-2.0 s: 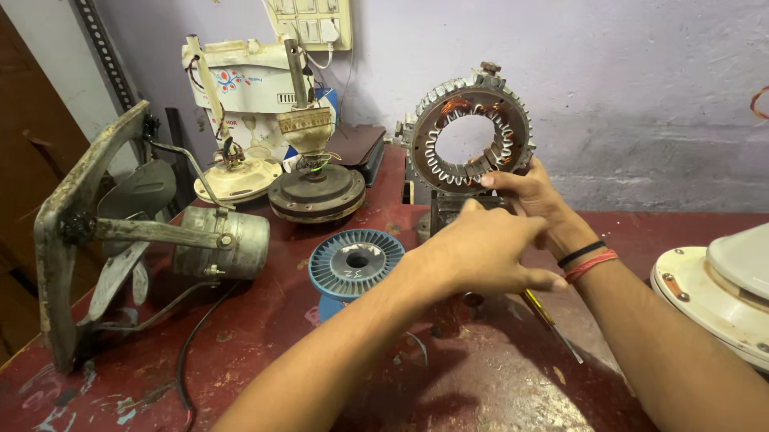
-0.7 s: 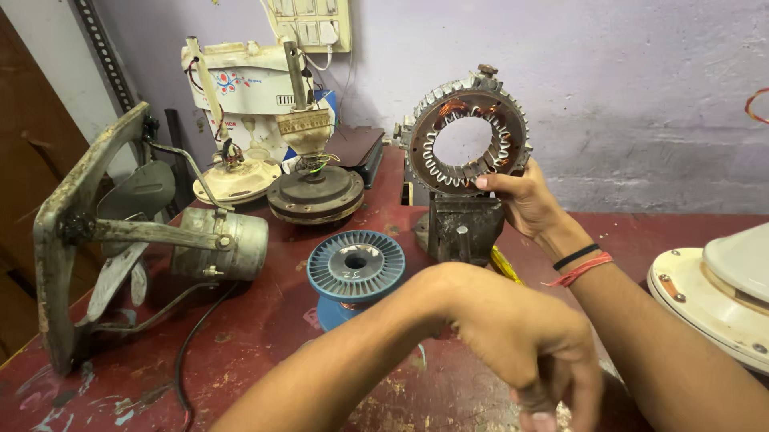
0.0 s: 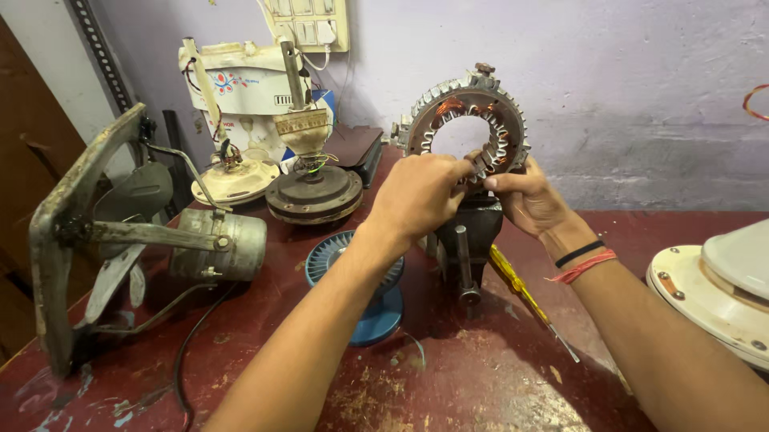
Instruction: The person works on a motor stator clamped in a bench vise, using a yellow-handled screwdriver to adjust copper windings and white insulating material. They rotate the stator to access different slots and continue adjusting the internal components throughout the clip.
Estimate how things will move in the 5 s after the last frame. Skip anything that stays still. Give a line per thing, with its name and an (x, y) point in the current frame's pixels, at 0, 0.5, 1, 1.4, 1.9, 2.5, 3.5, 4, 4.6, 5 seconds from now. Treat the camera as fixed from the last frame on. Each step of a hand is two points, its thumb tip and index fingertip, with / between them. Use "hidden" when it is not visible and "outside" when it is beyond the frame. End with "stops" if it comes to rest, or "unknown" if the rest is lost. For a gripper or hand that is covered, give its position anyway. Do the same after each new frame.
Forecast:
right hand: (490, 182)/(479, 158) (482, 179)/(480, 157) (480, 183)/(479, 162) (479, 184)/(476, 156) (479, 180)/(474, 156) (485, 182)/(478, 154) (502, 155)/(521, 103) (506, 149)/(514, 105) (511, 150)/(516, 110) (484, 180)/(471, 148)

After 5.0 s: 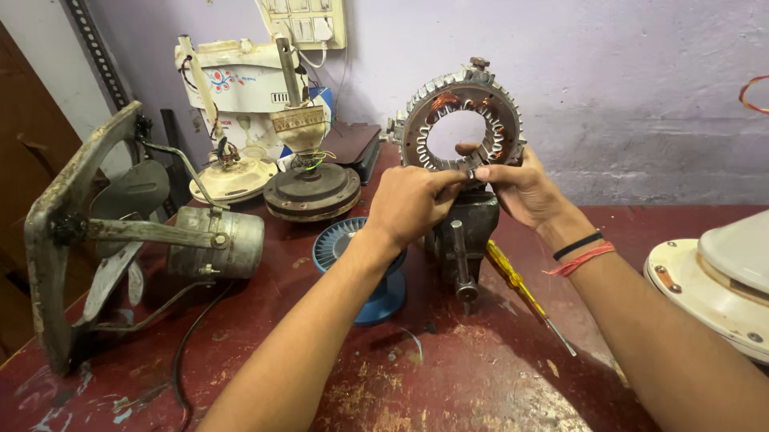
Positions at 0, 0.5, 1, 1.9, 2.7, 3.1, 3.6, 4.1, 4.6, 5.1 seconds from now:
blue spool of copper wire: (359, 270) (359, 270) (359, 270) (359, 270) (359, 270) (359, 270) (359, 270) (355, 275) (367, 290) (376, 236)
left hand: (460, 187)/(464, 179) (458, 187)/(467, 179) (457, 169)/(455, 147) (458, 182)/(452, 159) (467, 171)/(457, 135) (467, 181)/(465, 153) (462, 175)/(478, 143) (370, 261)/(360, 228) (373, 276)/(366, 218) (358, 186)/(335, 186)
right hand: (479, 173)/(466, 142) (480, 177)/(477, 141) (485, 165)/(476, 137) (471, 177)/(470, 148) (498, 171)/(498, 136) (517, 245)/(535, 227) (539, 269)/(559, 243) (545, 290)/(549, 282) (418, 262)/(416, 219) (409, 225)/(459, 179)

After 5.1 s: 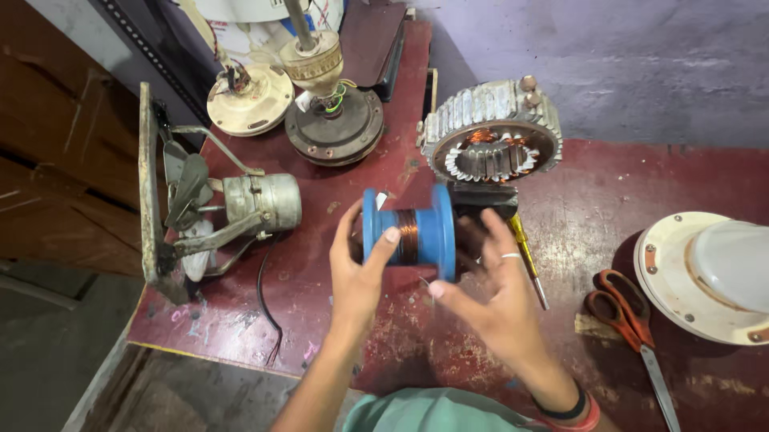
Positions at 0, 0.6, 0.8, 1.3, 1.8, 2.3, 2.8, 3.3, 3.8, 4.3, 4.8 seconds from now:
blue spool of copper wire: (407, 235) (341, 281) (328, 328) (350, 333) stops
left hand: (395, 232)/(371, 199) (354, 286)/(306, 254) (365, 330)/(298, 294) (438, 256)/(430, 220) (506, 207)/(521, 186) (499, 203)/(515, 187) (498, 202)/(512, 189) (420, 172)/(428, 165) (430, 81)/(468, 106) (435, 76)/(483, 113) (441, 84)/(476, 104)
right hand: (434, 287)/(484, 212) (571, 249)/(580, 237) (565, 251)/(571, 241) (518, 211)/(540, 192) (519, 216)/(525, 210) (511, 236)/(531, 214) (519, 243)/(523, 233) (500, 166)/(506, 154) (492, 145)/(500, 136) (492, 143)/(501, 132) (480, 190)/(491, 178)

